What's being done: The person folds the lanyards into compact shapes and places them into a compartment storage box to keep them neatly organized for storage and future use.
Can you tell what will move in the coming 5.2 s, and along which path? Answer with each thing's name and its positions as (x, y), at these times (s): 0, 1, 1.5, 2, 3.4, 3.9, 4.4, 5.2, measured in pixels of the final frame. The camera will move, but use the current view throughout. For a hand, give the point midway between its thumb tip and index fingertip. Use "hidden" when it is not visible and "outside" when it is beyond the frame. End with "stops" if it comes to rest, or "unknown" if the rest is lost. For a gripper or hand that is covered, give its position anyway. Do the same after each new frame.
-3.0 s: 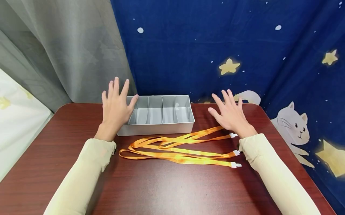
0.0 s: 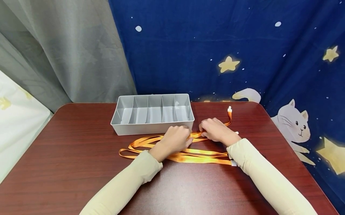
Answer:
orange lanyard with white clip: (197, 135) (198, 135) (198, 132) (197, 129) (200, 118) (199, 116) (200, 115) (200, 119)
left hand: (186, 139) (189, 138) (193, 137) (191, 135) (194, 125) (195, 123) (194, 120) (197, 125)
right hand: (199, 134) (200, 135) (200, 133) (199, 130) (197, 120) (199, 112) (201, 106) (200, 102)

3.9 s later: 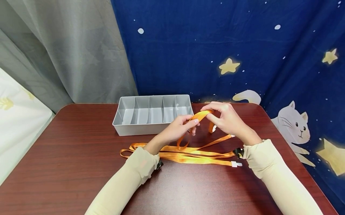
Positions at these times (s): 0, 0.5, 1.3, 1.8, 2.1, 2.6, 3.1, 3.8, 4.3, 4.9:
orange lanyard with white clip: (199, 117) (201, 116) (201, 120) (200, 121) (200, 122) (200, 122) (199, 122) (201, 123) stops
left hand: (196, 124) (195, 121) (198, 126) (198, 118) (198, 118) (198, 120) (198, 125) (199, 131) (199, 132) (197, 130)
right hand: (200, 113) (202, 107) (201, 103) (199, 103) (198, 103) (197, 103) (197, 103) (198, 103) (198, 102) (195, 107)

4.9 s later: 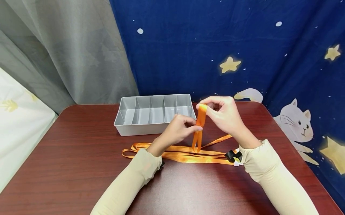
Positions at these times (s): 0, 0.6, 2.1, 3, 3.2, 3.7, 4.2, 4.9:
orange lanyard with white clip: (200, 124) (196, 124) (192, 123) (190, 122) (188, 121) (187, 121) (186, 121) (187, 126)
left hand: (198, 130) (190, 117) (187, 107) (185, 107) (184, 106) (181, 105) (178, 105) (178, 111)
right hand: (196, 106) (194, 113) (184, 130) (182, 134) (182, 132) (184, 131) (184, 127) (185, 134)

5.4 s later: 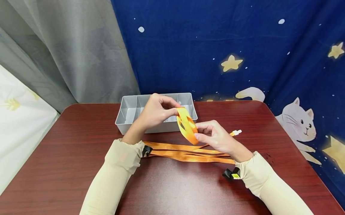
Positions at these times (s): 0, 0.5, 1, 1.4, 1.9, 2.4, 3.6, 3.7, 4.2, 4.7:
orange lanyard with white clip: (187, 126) (187, 128) (188, 130) (189, 128) (189, 123) (191, 120) (196, 112) (195, 112) (192, 115) (194, 110)
right hand: (187, 135) (185, 134) (186, 138) (187, 135) (187, 129) (188, 125) (192, 113) (191, 111) (188, 117) (189, 112)

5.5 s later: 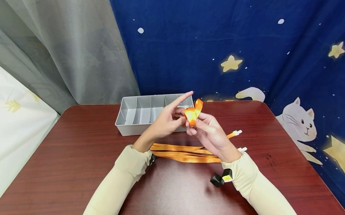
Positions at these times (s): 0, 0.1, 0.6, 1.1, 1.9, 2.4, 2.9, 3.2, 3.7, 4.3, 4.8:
orange lanyard with white clip: (193, 114) (191, 115) (188, 120) (189, 120) (188, 115) (189, 115) (188, 116) (188, 115) (187, 116) (185, 116) (183, 115)
left hand: (188, 106) (188, 108) (186, 114) (186, 120) (183, 118) (184, 122) (184, 125) (187, 125) (184, 124) (183, 122) (180, 119)
right hand: (187, 118) (185, 121) (183, 125) (185, 122) (187, 114) (187, 115) (186, 116) (188, 117) (185, 118) stops

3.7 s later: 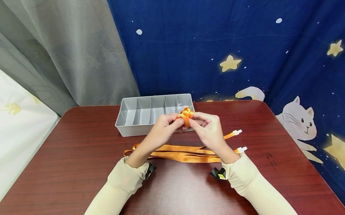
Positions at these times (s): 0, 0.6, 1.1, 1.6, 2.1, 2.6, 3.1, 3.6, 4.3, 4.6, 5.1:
orange lanyard with white clip: (186, 116) (184, 116) (182, 115) (179, 114) (170, 108) (170, 107) (172, 106) (177, 108) (177, 114) stops
left hand: (183, 124) (182, 122) (180, 119) (179, 116) (169, 111) (165, 110) (166, 110) (170, 111) stops
right hand: (184, 118) (185, 120) (184, 118) (186, 114) (193, 112) stops

